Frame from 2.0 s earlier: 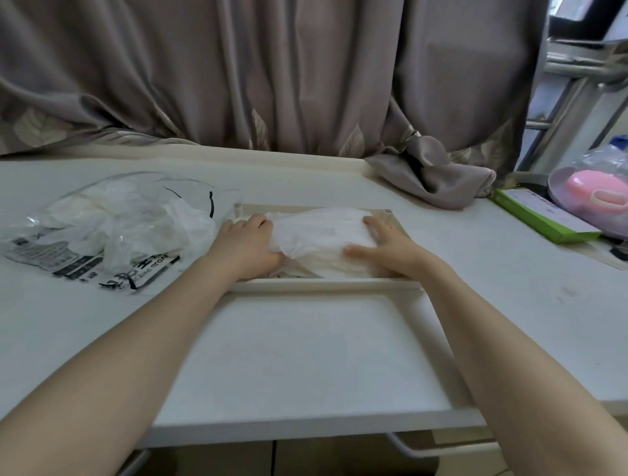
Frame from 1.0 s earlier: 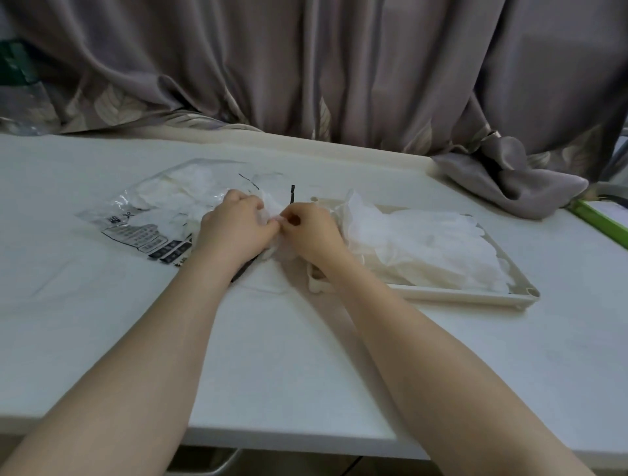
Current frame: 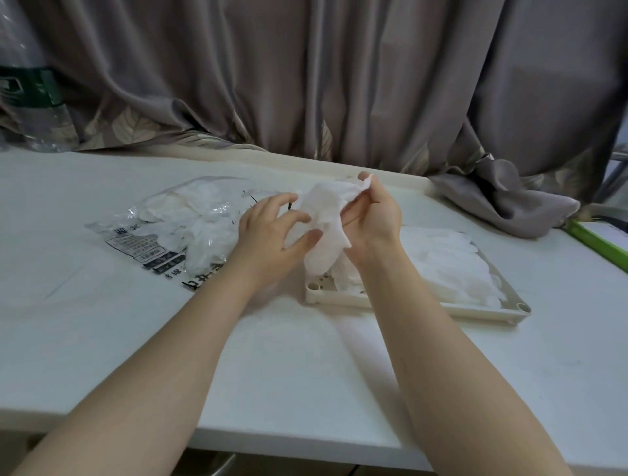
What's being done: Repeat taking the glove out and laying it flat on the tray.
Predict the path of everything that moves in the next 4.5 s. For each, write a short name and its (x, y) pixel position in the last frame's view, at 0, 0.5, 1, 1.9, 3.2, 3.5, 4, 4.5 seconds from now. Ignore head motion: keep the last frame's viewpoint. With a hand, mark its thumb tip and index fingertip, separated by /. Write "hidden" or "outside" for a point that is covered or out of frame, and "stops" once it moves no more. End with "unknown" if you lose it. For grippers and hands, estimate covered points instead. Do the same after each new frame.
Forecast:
thin white disposable glove: (326, 222) (417, 262) (523, 327) (461, 283) (436, 261) (443, 261) (434, 265) (434, 265)
left hand: (319, 234)/(307, 221) (370, 278)/(376, 251) (485, 319)/(467, 300) (469, 187)/(473, 193) (421, 226)/(409, 211) (416, 268)/(393, 229) (399, 291)/(397, 244) (388, 281)/(360, 230)
right hand: (363, 176)/(360, 183) (400, 187)/(402, 198) (455, 194)/(469, 205) (435, 276)/(413, 256) (431, 264)/(433, 251) (439, 282)/(436, 263) (404, 280)/(409, 231) (419, 296)/(446, 239)

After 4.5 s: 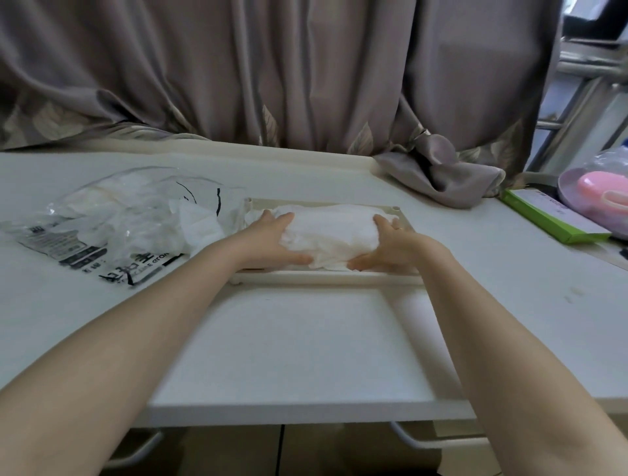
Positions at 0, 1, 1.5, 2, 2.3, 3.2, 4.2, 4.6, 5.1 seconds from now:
thin white disposable glove: hidden (177, 231) (191, 218) (180, 237) (173, 246) (250, 218) (318, 240) (354, 223) (348, 222)
left hand: (314, 257)/(291, 211) (185, 234)/(193, 222) (202, 244)/(193, 240) (186, 214)/(185, 228) (195, 217)/(188, 217) (192, 220)/(191, 214) (317, 178)/(322, 204) (305, 194)/(304, 201) (301, 192)/(298, 192)
right hand: (345, 269)/(376, 213) (217, 228)/(227, 243) (264, 196)/(261, 202) (236, 205)/(216, 180) (206, 209)/(200, 218) (287, 194)/(284, 190) (312, 222)/(304, 207) (377, 198)/(387, 208) (372, 194)/(371, 195)

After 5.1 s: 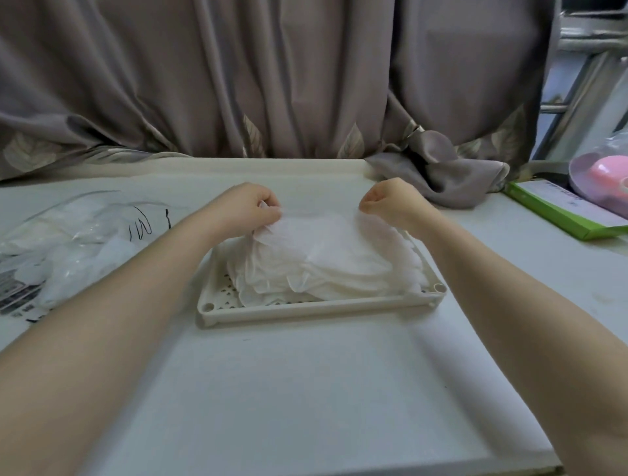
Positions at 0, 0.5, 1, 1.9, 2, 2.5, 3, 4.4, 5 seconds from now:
thin white disposable glove: (329, 247) (328, 263) (328, 263) (328, 263) (328, 263) (328, 263) (328, 263) hidden hidden
thin white disposable glove: hidden (130, 280) (148, 274) (186, 263) (181, 270) (199, 232) (240, 261) (326, 254) (315, 266)
left hand: (281, 211)/(280, 211) (314, 261)/(289, 233) (207, 216)/(220, 211) (192, 279)/(190, 223) (186, 273)/(196, 249) (190, 269)/(169, 282) (238, 240)/(236, 229) (263, 216)/(288, 228) (316, 238)/(302, 224)
right hand: (361, 205)/(361, 206) (323, 275)/(355, 226) (251, 246)/(252, 236) (215, 229)/(202, 246) (217, 227)/(198, 239) (274, 179)/(260, 196) (290, 194)/(251, 218) (364, 221)/(358, 208) (300, 270)/(306, 216)

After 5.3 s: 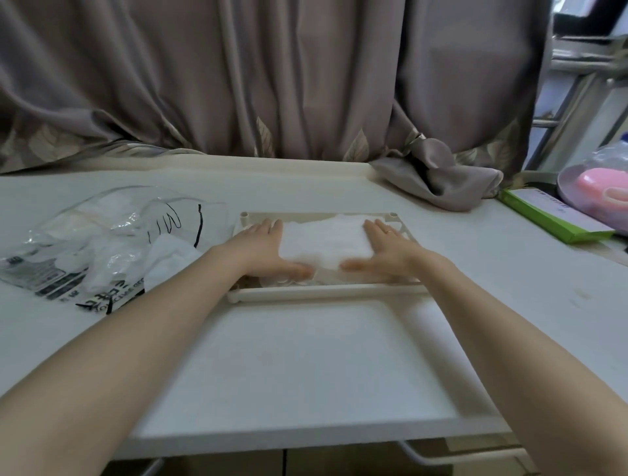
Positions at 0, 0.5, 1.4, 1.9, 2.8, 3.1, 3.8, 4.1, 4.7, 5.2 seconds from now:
thin white disposable glove: (169, 258) (169, 258) (178, 255) (214, 248) (254, 276) (307, 293) (350, 243) (345, 236) (324, 245) (324, 245)
left hand: (311, 272)/(281, 221) (171, 234)/(183, 236) (197, 255)/(185, 270) (208, 214)/(211, 221) (255, 247)/(274, 237) (280, 228)/(317, 228) (294, 205)/(310, 222) (285, 205)/(298, 220) (332, 268)/(300, 232) (302, 243)/(292, 208)
right hand: (338, 264)/(364, 224) (206, 248)/(202, 244) (226, 232)/(215, 234) (261, 207)/(250, 214) (342, 203)/(340, 183) (309, 231)/(313, 235) (376, 217)/(379, 221) (367, 205)/(361, 199) (332, 280)/(335, 224) (325, 274)/(344, 201)

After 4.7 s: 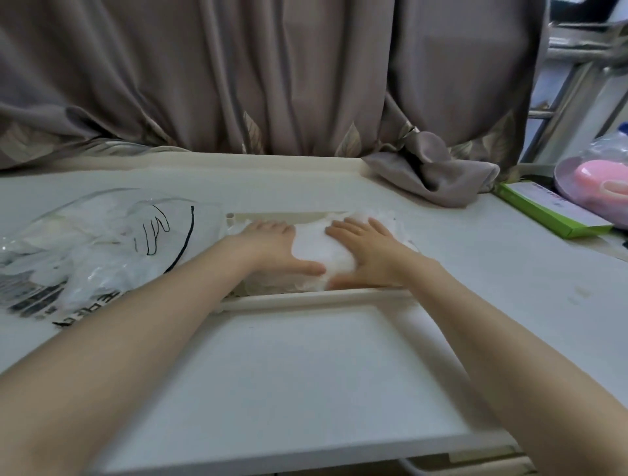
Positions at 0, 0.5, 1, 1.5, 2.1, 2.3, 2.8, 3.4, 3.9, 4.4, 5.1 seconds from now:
clear plastic glove bag: (93, 253) (93, 253) (62, 254) (49, 268) (82, 261) (77, 257) (69, 255) stops
thin white disposable glove: hidden hidden hidden hidden (170, 240) (194, 256) (229, 263) (171, 269) (217, 266) (240, 261) (242, 291)
left hand: (322, 271)/(289, 233) (290, 246)/(278, 209) (129, 252)/(147, 251) (138, 228)/(160, 226) (175, 259)/(178, 246) (164, 273)/(170, 263) (235, 228)/(229, 241) (88, 210)/(110, 223) (237, 237)/(233, 251) (235, 216)/(248, 225) (273, 200)/(287, 183)
right hand: (323, 284)/(326, 225) (315, 278)/(334, 200) (171, 256)/(157, 256) (177, 278)/(173, 266) (233, 201)/(213, 210) (263, 181)/(238, 193) (265, 162)/(258, 184) (212, 212)/(194, 213) (269, 165)/(249, 168) (293, 231)/(291, 237) (296, 209)/(278, 185)

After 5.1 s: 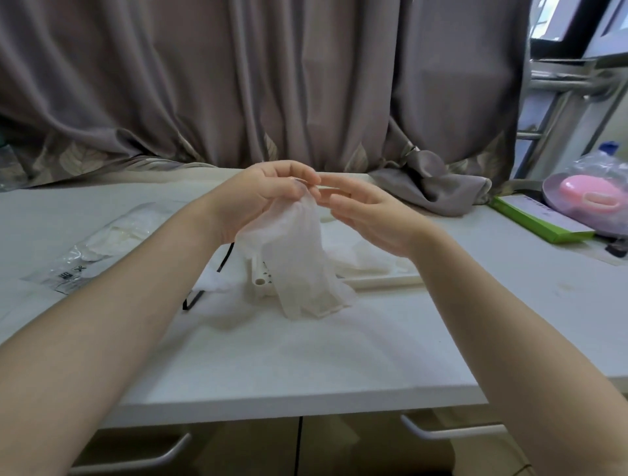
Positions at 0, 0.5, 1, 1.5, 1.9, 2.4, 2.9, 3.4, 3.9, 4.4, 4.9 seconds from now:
clear plastic glove bag: (113, 245) (113, 245) (113, 245) (113, 245) (113, 245) (113, 245) (113, 245) (113, 245) (130, 255) (117, 250) (117, 250)
thin white disposable glove: (294, 253) (302, 248) (337, 234) (365, 184) (339, 239) (350, 233) stops
thin white disposable glove: (216, 275) (216, 275) (216, 275) (216, 275) (216, 275) (216, 275) (216, 275) (216, 275) (204, 274) (219, 246) (240, 252)
left hand: (308, 197)/(319, 184) (313, 182)/(323, 173) (317, 182)/(324, 186) (327, 184)/(332, 182) (297, 229)/(297, 240) (341, 256)/(314, 234) (340, 254)/(307, 218) (221, 195)/(242, 189) (209, 214)/(227, 215) (208, 207)/(219, 213) (240, 224)/(235, 240)
right hand: (323, 205)/(308, 189) (325, 219)/(312, 215) (372, 216)/(367, 210) (389, 172)/(389, 177) (357, 238)/(361, 248) (332, 275)/(341, 228) (360, 268)/(380, 216) (240, 240)/(240, 217) (226, 269)/(233, 276) (233, 219)/(235, 220) (264, 210)/(264, 217)

